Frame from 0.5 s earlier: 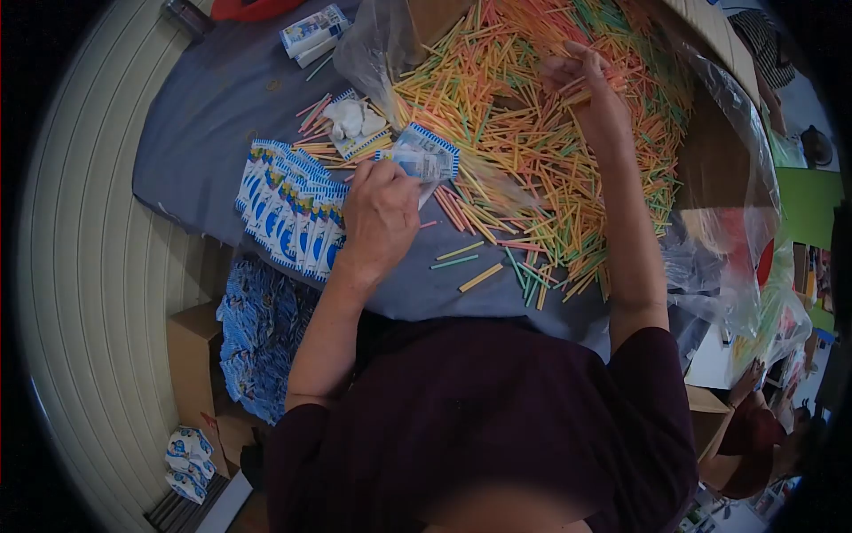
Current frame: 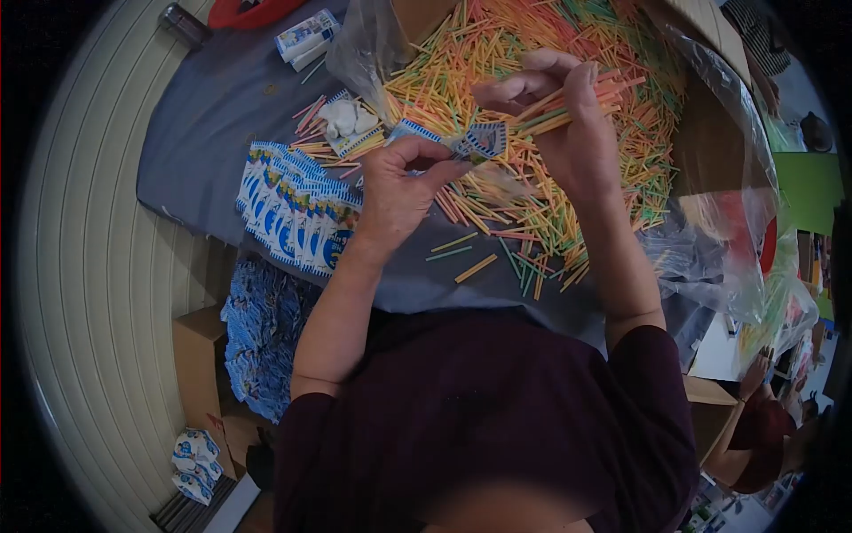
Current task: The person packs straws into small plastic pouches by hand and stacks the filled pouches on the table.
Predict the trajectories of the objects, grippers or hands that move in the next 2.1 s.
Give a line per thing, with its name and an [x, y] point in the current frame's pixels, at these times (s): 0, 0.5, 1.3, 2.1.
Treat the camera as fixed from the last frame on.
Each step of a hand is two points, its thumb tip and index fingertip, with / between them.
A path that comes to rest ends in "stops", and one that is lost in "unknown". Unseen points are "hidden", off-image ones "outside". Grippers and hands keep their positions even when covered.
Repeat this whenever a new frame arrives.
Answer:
blue and white plastic pouch: [482, 143] [521, 122] [544, 100] [509, 109]
bunch of colorful straws: [572, 104] [553, 102] [558, 83] [532, 117]
left hand: [462, 169]/[453, 163] [506, 135]/[507, 125] [527, 97]/[530, 94] [480, 103]/[487, 104]
right hand: [590, 67]/[518, 57] [564, 55]/[497, 73] [574, 59]/[522, 42] [549, 131]/[549, 93]

